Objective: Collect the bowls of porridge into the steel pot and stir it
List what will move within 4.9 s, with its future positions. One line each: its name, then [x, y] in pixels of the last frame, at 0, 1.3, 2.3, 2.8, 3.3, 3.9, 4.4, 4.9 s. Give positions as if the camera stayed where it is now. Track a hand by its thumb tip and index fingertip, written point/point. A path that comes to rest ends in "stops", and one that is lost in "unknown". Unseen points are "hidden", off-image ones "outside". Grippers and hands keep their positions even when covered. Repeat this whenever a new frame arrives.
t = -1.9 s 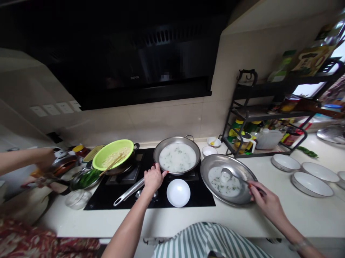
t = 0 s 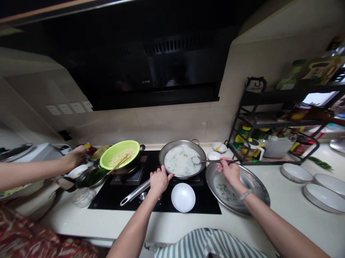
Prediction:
long-handled metal ladle: [208, 161] [246, 175] [206, 162] [204, 162] [206, 164] stops
right hand: [220, 157]/[221, 159] [263, 176]/[265, 176] [213, 164]/[212, 163] [213, 159]/[214, 160] [217, 160]/[220, 161] [219, 160]/[221, 162] [221, 161]/[221, 163] [222, 161]/[223, 162]

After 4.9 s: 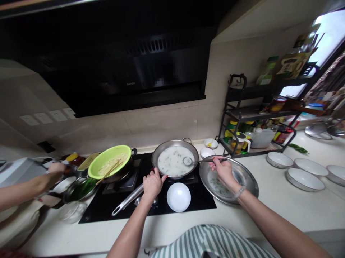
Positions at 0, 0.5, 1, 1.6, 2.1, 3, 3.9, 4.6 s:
long-handled metal ladle: [201, 161] [231, 165] [240, 173] [196, 160] [195, 161] [201, 160] [235, 176] [214, 157]
right hand: [213, 157]/[214, 158] [245, 165]/[247, 164] [250, 182]/[246, 178] [202, 160]/[200, 160] [206, 155]/[208, 157] [213, 156]/[215, 157] [249, 188]/[245, 184] [228, 160]/[228, 159]

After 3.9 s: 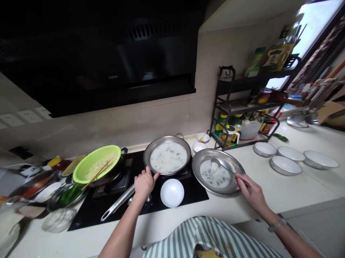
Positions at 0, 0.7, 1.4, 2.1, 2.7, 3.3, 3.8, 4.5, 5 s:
long-handled metal ladle: [225, 168] [204, 152] [189, 155] [190, 156] [192, 157] [210, 153] [224, 173] [192, 152] [190, 154]
right hand: [238, 179]/[234, 175] [218, 154]/[218, 152] [199, 149]/[202, 150] [202, 150]/[204, 151] [203, 152]/[205, 153] [223, 151]/[225, 151] [233, 184]/[230, 179] [200, 153]/[200, 152] [199, 149]/[201, 151]

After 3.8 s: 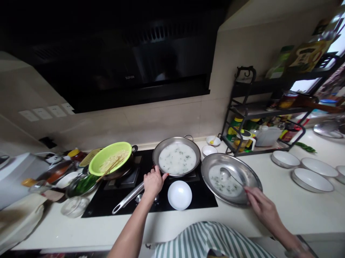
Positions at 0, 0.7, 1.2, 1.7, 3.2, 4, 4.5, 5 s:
long-handled metal ladle: [237, 181] [203, 155] [200, 157] [201, 158] [201, 156] [218, 156] [243, 178] [251, 180]
right hand: [248, 194]/[244, 189] [212, 157]/[211, 156] [211, 153]/[213, 155] [212, 153]/[214, 156] [212, 151]/[214, 153] [235, 156]/[236, 155] [255, 190]/[253, 184] [267, 184]/[268, 184]

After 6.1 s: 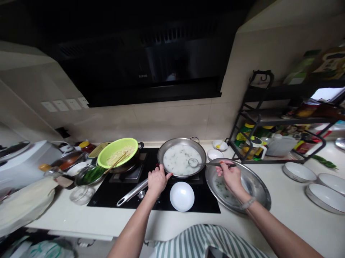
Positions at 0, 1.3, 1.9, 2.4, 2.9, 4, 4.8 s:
long-handled metal ladle: [206, 164] [208, 165] [237, 169] [254, 189] [253, 180] [206, 165] [207, 165]
right hand: [219, 161]/[221, 162] [222, 161]/[224, 163] [255, 171]/[257, 170] [271, 209]/[264, 201] [267, 184]/[266, 183] [219, 162]/[220, 163] [221, 162]/[222, 163]

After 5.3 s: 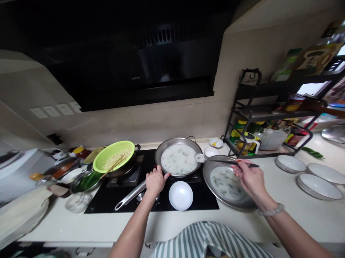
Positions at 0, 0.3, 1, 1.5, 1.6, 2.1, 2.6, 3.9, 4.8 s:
long-handled metal ladle: [221, 161] [243, 173] [251, 179] [199, 160] [197, 160] [202, 162] [204, 162] [206, 160] [244, 184]
right hand: [237, 160]/[237, 161] [256, 175]/[257, 174] [267, 183]/[268, 183] [208, 161]/[206, 160] [204, 162]/[202, 160] [213, 158]/[214, 159] [216, 159]/[218, 159] [220, 157]/[221, 158] [256, 195]/[254, 190]

